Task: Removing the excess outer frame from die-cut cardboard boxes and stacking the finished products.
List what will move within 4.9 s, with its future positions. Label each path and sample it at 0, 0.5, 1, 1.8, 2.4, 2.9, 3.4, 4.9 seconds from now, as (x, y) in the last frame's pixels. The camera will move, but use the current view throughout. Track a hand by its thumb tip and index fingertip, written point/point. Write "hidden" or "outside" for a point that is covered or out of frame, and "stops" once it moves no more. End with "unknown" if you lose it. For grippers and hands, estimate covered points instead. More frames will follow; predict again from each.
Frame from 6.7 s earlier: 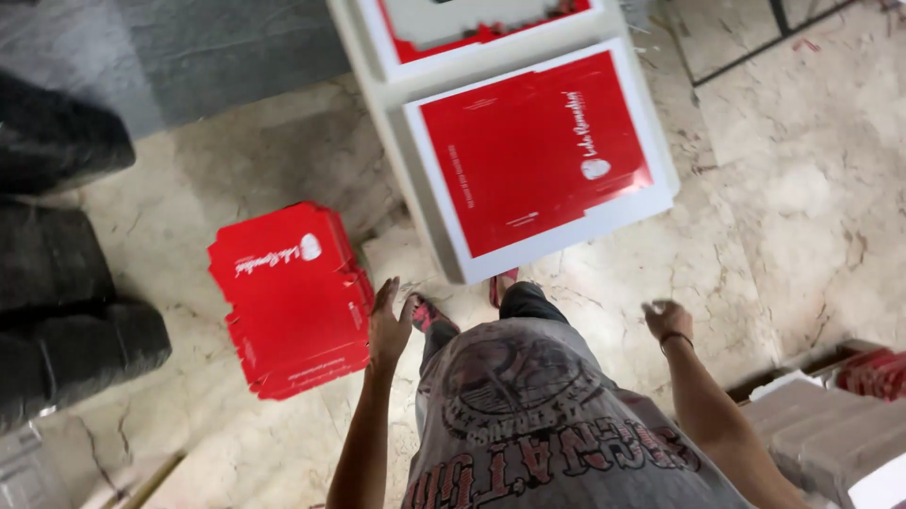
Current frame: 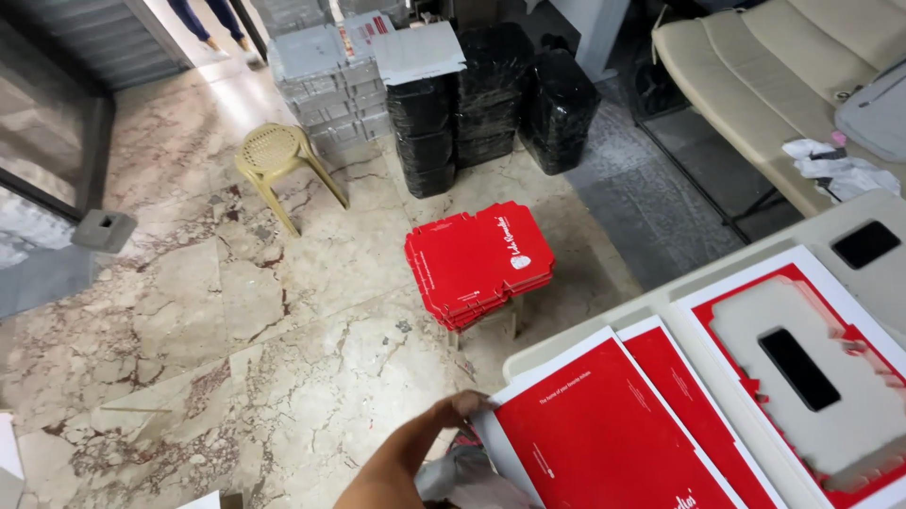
red die-cut box blank: (602, 441) (663, 428) (710, 452) (607, 478) (614, 470) (613, 463) (613, 463) (626, 458)
white and red cardboard outer frame: (602, 441) (663, 428) (710, 452) (603, 480) (610, 474) (610, 466) (608, 467) (626, 458)
left hand: (498, 418)/(497, 412) (630, 332)/(626, 346) (689, 316)/(680, 326) (484, 407)/(496, 386) outside outside outside (632, 482)/(652, 444)

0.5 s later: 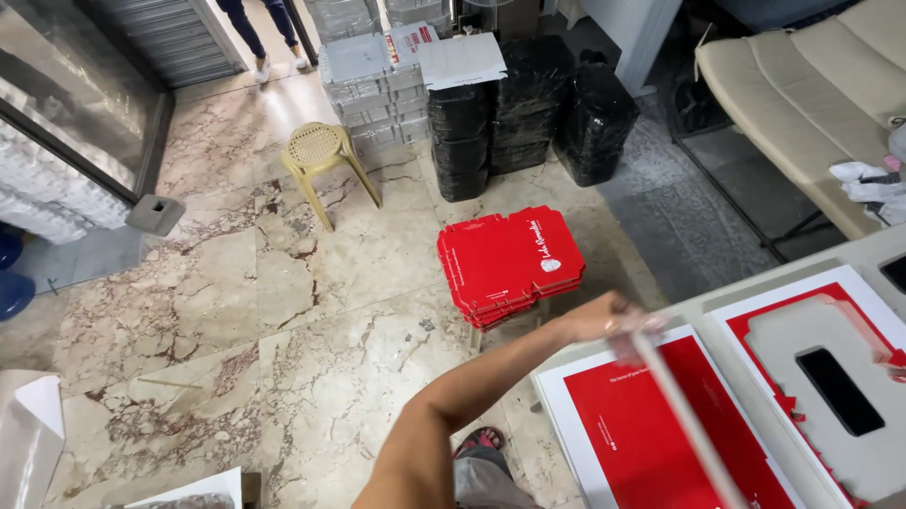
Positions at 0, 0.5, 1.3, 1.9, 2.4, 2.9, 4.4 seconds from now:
red die-cut box blank: (687, 424) (732, 460) (622, 487) (630, 479) (630, 472) (629, 471) (644, 468)
white and red cardboard outer frame: (687, 424) (732, 460) (618, 488) (626, 482) (626, 475) (624, 475) (644, 468)
left hand: (657, 326)/(652, 343) (718, 319)/(707, 331) (502, 403)/(515, 384) outside outside outside (648, 490)/(671, 456)

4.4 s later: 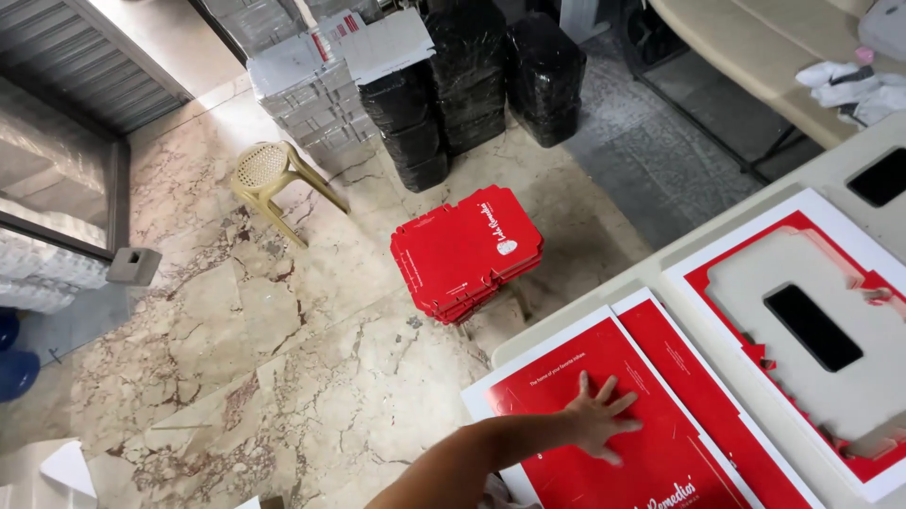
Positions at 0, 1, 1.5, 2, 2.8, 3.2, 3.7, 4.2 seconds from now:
red die-cut box blank: (623, 441) (621, 461) (628, 449) (621, 455) (630, 467) (644, 472) (648, 464) (652, 448)
white and red cardboard outer frame: (623, 441) (618, 466) (630, 437) (622, 465) (623, 471) (637, 481) (644, 474) (654, 459)
left hand: (623, 467)/(646, 426) (547, 485)/(607, 508) (554, 497)/outside (561, 497)/outside (561, 503)/outside (583, 505)/(640, 499) (571, 492)/outside (570, 491)/(633, 507)
right hand: (749, 440)/(743, 449) outside outside outside outside outside outside (578, 499)/outside

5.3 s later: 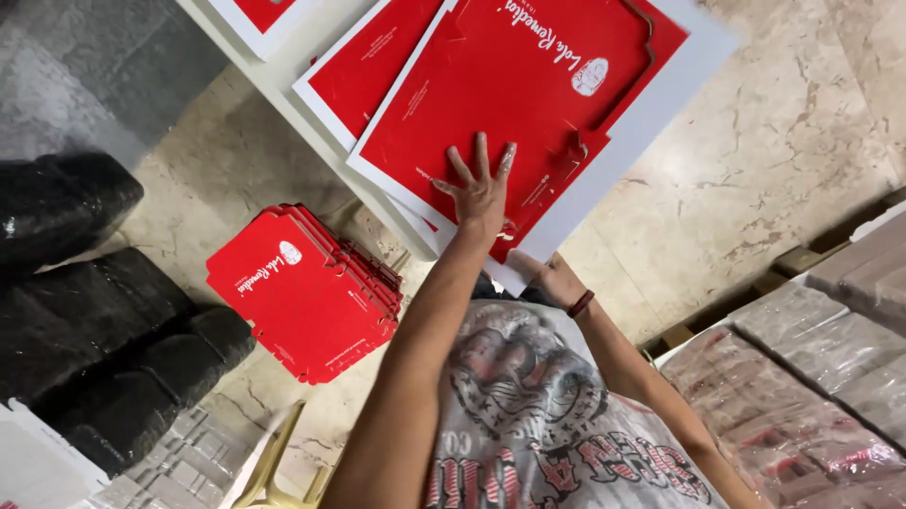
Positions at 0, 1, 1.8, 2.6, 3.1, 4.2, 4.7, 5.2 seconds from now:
red die-cut box blank: (512, 113) (492, 178) (483, 168) (456, 153) (461, 149) (482, 107) stops
white and red cardboard outer frame: (527, 120) (491, 174) (477, 161) (450, 145) (454, 140) (477, 100) stops
left hand: (497, 217)/(511, 143) (475, 290)/(456, 276) (594, 218)/(601, 228) (593, 151)/(565, 75) (583, 134)/(561, 74) (464, 222)/(406, 230) (621, 131)/(593, 52) (607, 114)/(588, 56)
right hand: (506, 253)/(506, 253) (601, 201)/(631, 186) (590, 122)/(603, 130) (563, 108)/(599, 101) (591, 113)/(621, 124) (621, 96)/(645, 101) (639, 102)/(652, 119) (660, 95)/(639, 147)

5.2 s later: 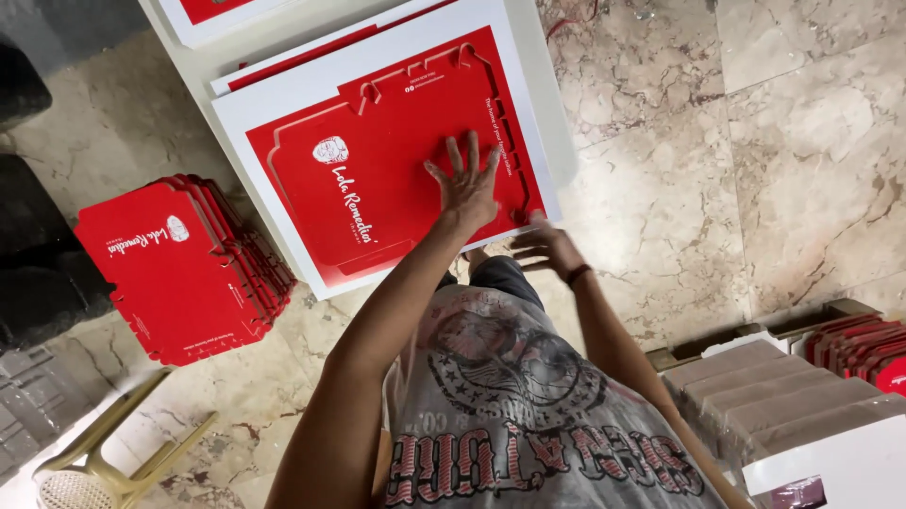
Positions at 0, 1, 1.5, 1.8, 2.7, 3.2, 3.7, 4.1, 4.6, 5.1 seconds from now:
red die-cut box blank: (394, 158) (398, 158) (387, 152) (398, 148) (414, 171) (413, 172) (408, 164) (413, 168) (411, 172) (419, 177)
white and red cardboard outer frame: (391, 153) (397, 153) (385, 143) (397, 143) (412, 168) (414, 168) (406, 161) (406, 162) (404, 166) (416, 169)
left hand: (499, 204)/(497, 151) (501, 212)/(496, 145) (490, 196)/(497, 136) (501, 197)/(498, 144) (456, 236)/(444, 177) (444, 251)/(435, 182) (434, 237)/(444, 182) (342, 247)/(314, 222) (360, 262)/(317, 264) (341, 269)/(313, 256)
right hand: (539, 206)/(519, 240) (516, 205)/(511, 234) (500, 215)/(501, 243) (518, 217)/(512, 236) (440, 235)/(452, 253) (452, 239)/(463, 254) (422, 236)/(450, 261) (492, 260)/(500, 269) (515, 126)/(538, 107) (522, 117)/(543, 84)

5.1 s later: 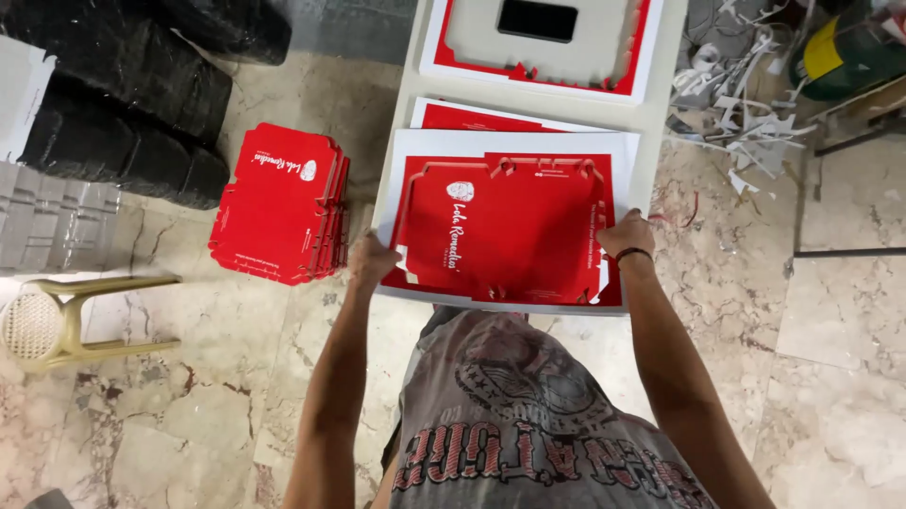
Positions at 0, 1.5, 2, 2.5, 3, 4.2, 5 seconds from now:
red die-cut box blank: (503, 230) (503, 197) (503, 197) (503, 197) (503, 197) (490, 245) (258, 202)
white and red cardboard outer frame: (505, 222) (539, 6) (540, 16) (532, 11) (540, 21) stops
left hand: (398, 262)/(385, 242) (456, 24)/outside (454, 79)/(472, 64) (459, 57)/outside (442, 39)/outside (399, 236)/(388, 222) (156, 189)/(163, 178)
right hand: (601, 236)/(628, 226) (628, 19)/(675, 8) (588, 112)/(589, 108) (596, 69)/(622, 58) (622, 75)/(662, 65) (555, 220)/(568, 224) (373, 219)/(376, 206)

